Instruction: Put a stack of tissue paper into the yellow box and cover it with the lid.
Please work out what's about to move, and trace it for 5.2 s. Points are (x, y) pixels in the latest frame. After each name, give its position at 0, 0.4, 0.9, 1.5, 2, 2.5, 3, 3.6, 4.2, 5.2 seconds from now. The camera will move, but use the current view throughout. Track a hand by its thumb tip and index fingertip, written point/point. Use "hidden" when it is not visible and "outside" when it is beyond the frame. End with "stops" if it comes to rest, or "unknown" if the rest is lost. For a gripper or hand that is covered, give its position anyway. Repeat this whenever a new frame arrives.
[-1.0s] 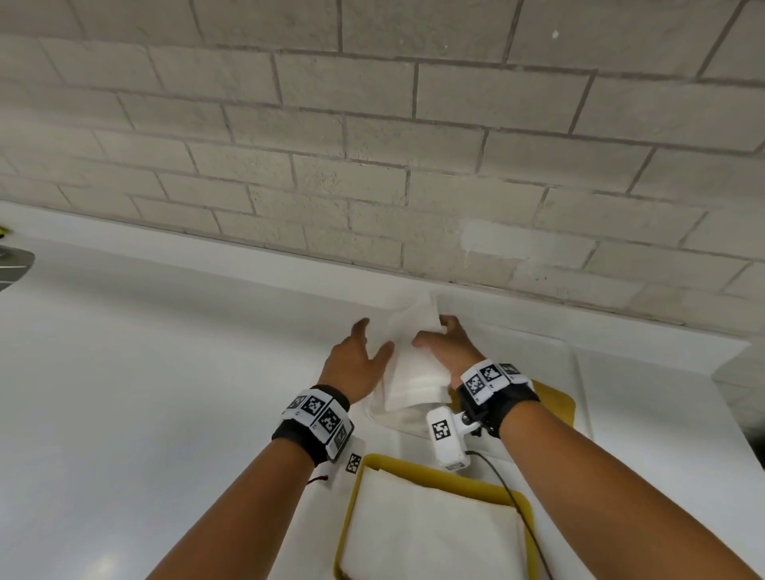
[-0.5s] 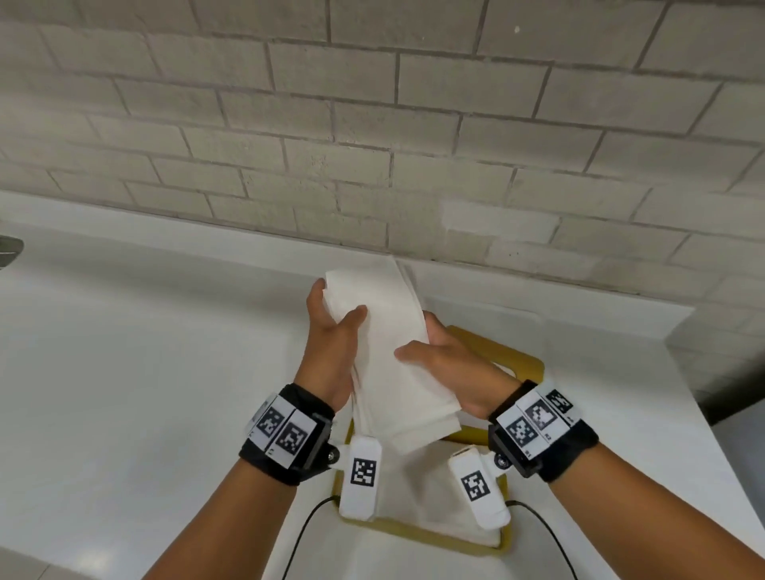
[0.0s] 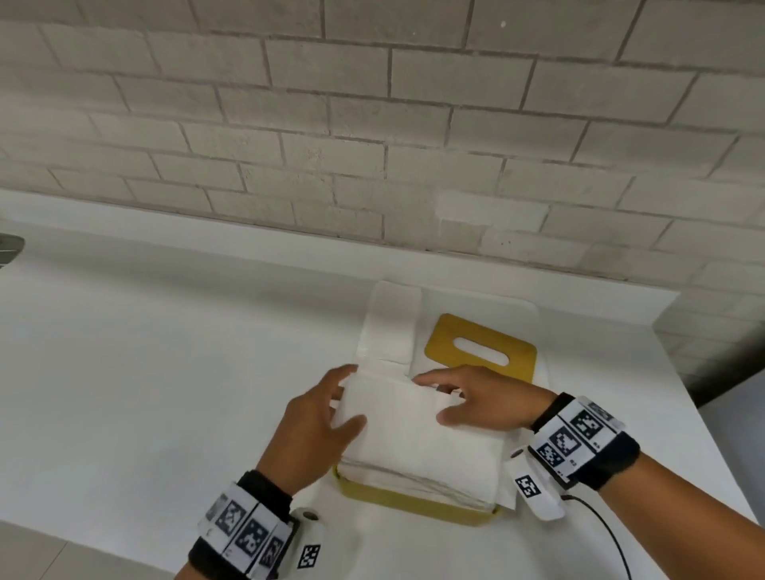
stack of white tissue paper: (421, 435) (423, 457) (420, 439) (418, 418) (418, 418) (418, 418) (418, 418) (418, 418) (418, 418) (407, 402)
yellow slotted lid: (480, 350) (480, 350) (480, 350) (480, 350) (478, 350) (447, 359) (417, 456) (418, 434) (421, 429) (425, 419)
yellow box: (416, 475) (416, 475) (416, 475) (416, 475) (416, 475) (416, 475) (416, 475) (416, 475) (418, 470) (430, 463)
left hand: (365, 415)/(360, 366) (361, 433)/(362, 403) (343, 441)/(357, 421) (364, 459)/(367, 414) (347, 437)/(346, 393) (333, 440)/(344, 412) (342, 440)/(353, 403) (349, 447)/(346, 405) (347, 456)/(346, 409) (357, 436)/(356, 399)
right hand: (437, 414)/(410, 376) (431, 430)/(401, 399) (487, 484)/(469, 456) (495, 405)/(485, 395) (476, 378)/(476, 351) (462, 425)/(456, 386) (426, 534)/(415, 481) (425, 499)/(411, 452) (448, 483)/(466, 411) (483, 441)/(483, 396)

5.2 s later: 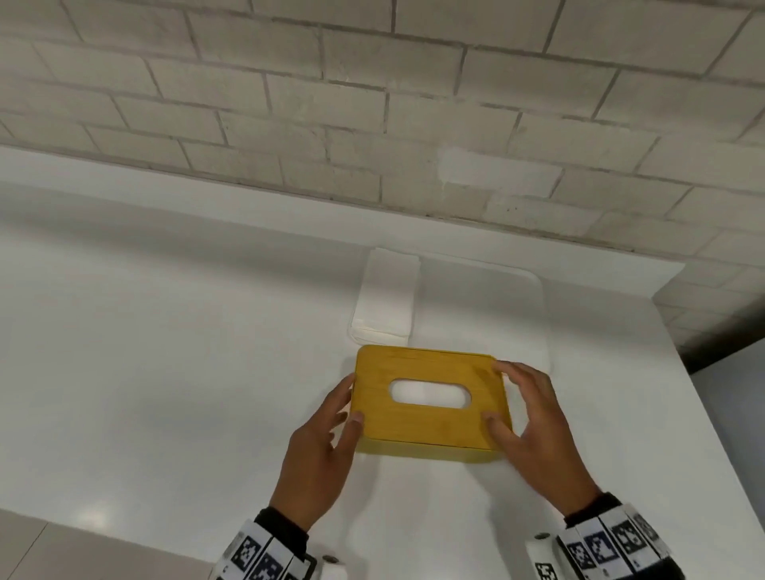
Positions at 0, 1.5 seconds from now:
right hand: (487, 417)/(489, 372) (432, 375)/(424, 378)

